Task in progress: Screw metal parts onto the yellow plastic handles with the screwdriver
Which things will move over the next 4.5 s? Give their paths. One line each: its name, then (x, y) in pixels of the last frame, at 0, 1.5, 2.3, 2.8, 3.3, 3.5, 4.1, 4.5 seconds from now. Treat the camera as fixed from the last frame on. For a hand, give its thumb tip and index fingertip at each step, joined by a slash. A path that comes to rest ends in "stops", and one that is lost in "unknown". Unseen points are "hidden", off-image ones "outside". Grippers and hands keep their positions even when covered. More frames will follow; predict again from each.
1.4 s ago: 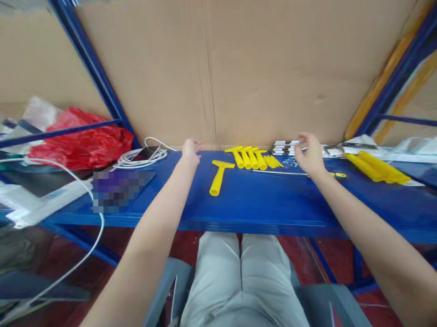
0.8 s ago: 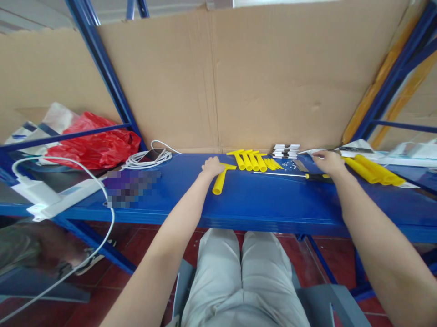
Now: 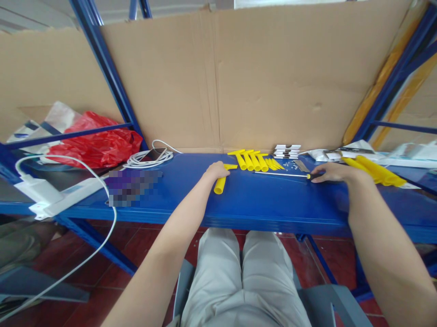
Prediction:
long screwdriver with black and yellow grip: (300, 176) (277, 155) (277, 156) (277, 155) (277, 154) (276, 153) (270, 154) (271, 156)
left hand: (227, 174)/(222, 169) (232, 165)/(231, 162) (232, 166)/(231, 162) (235, 165)/(233, 162) (233, 166)/(232, 162) (232, 167)/(232, 162) (229, 164)/(229, 161) (228, 164)/(230, 162)
right hand: (311, 179)/(310, 178) (296, 156)/(292, 153) (295, 156)/(291, 153) (295, 156)/(292, 152) (296, 154)/(292, 151) (295, 153)/(293, 148) (285, 155)/(288, 152) (289, 159)/(285, 150)

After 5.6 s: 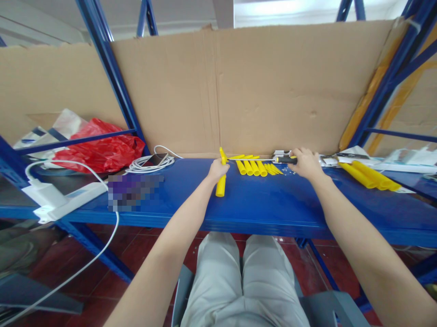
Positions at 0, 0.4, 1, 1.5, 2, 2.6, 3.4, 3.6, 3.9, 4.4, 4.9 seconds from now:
right hand: (289, 161)/(288, 155) (287, 162)/(286, 156) (286, 164)/(286, 158) (287, 167)/(288, 159) (285, 169)/(286, 163) (285, 168)/(286, 164) stops

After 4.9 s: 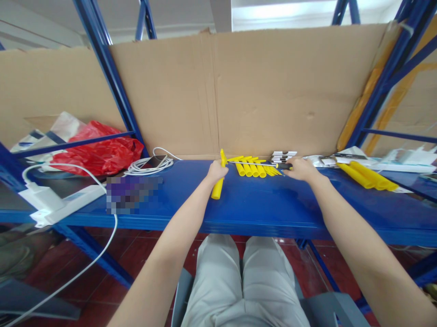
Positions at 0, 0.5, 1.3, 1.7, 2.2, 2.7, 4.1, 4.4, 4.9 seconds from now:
yellow T-shaped plastic handle: (220, 178) (220, 178) (220, 178) (220, 178) (221, 178) (221, 177) (257, 179) stops
long screwdriver with black and yellow grip: (268, 165) (268, 165) (268, 165) (268, 165) (269, 164) (270, 168) (249, 181) stops
left hand: (225, 171)/(227, 168) (225, 171)/(227, 168) (225, 171)/(227, 168) (225, 171)/(227, 168) (225, 172)/(228, 168) (225, 171)/(227, 167) (265, 173)/(270, 170) (265, 174)/(269, 171) (262, 175)/(266, 172)
right hand: (283, 170)/(284, 167) (285, 169)/(285, 166) (284, 170)/(285, 168) (285, 170)/(285, 167) (286, 168)/(286, 165) (285, 170)/(285, 166) (270, 162)/(268, 164) stops

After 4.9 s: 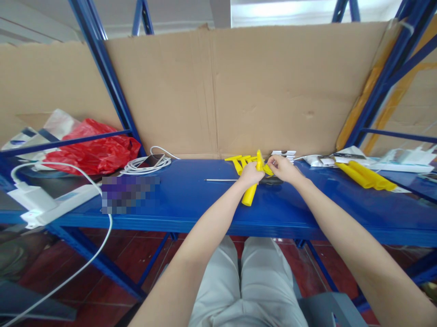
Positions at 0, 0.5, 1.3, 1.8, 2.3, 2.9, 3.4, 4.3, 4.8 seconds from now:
yellow T-shaped plastic handle: (254, 182) (251, 181) (253, 182) (272, 175) (259, 172) (244, 169) (231, 177) stops
left hand: (261, 174)/(265, 172) (257, 175)/(259, 172) (261, 175)/(263, 172) (281, 172)/(284, 168) unknown
right hand: (269, 163)/(267, 165) (294, 170)/(291, 172) (294, 170)/(292, 170) (294, 166)/(290, 166) (293, 168)/(290, 168) (296, 173)/(291, 173) (294, 172)/(291, 174) (290, 171)/(282, 171) (291, 174)/(281, 176)

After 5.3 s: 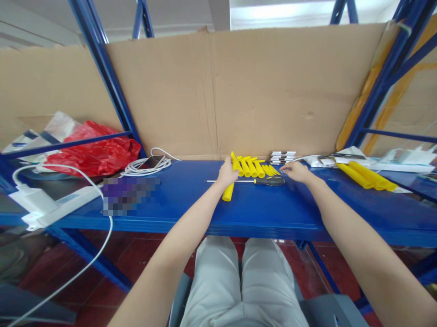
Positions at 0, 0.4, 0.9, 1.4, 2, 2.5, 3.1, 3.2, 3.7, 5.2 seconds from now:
long screwdriver with black and yellow grip: (248, 182) (248, 181) (260, 168) (273, 161) (271, 158) (271, 159) (271, 159) (271, 158) (271, 158) (271, 164)
left hand: (237, 171)/(235, 161) (234, 171)/(232, 160) (229, 172)/(227, 161) stops
right hand: (284, 170)/(277, 171) (266, 185)/(262, 180) (280, 165)/(275, 160) (295, 157)/(291, 155) (292, 158)/(290, 155) (292, 160)/(289, 156) (292, 160)/(289, 157) (292, 160)/(289, 157) (291, 160)/(289, 157) (292, 168)/(288, 164)

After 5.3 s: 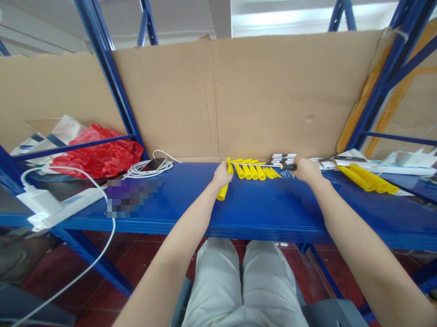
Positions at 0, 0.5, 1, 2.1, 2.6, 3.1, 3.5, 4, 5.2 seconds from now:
right hand: (294, 169)/(291, 165) (290, 171)/(289, 168) (288, 174)/(287, 173) (287, 175)/(289, 169) (288, 174)/(289, 168) (289, 173)/(288, 169) (288, 172)/(287, 170) (288, 172)/(288, 168) (290, 172)/(288, 166)

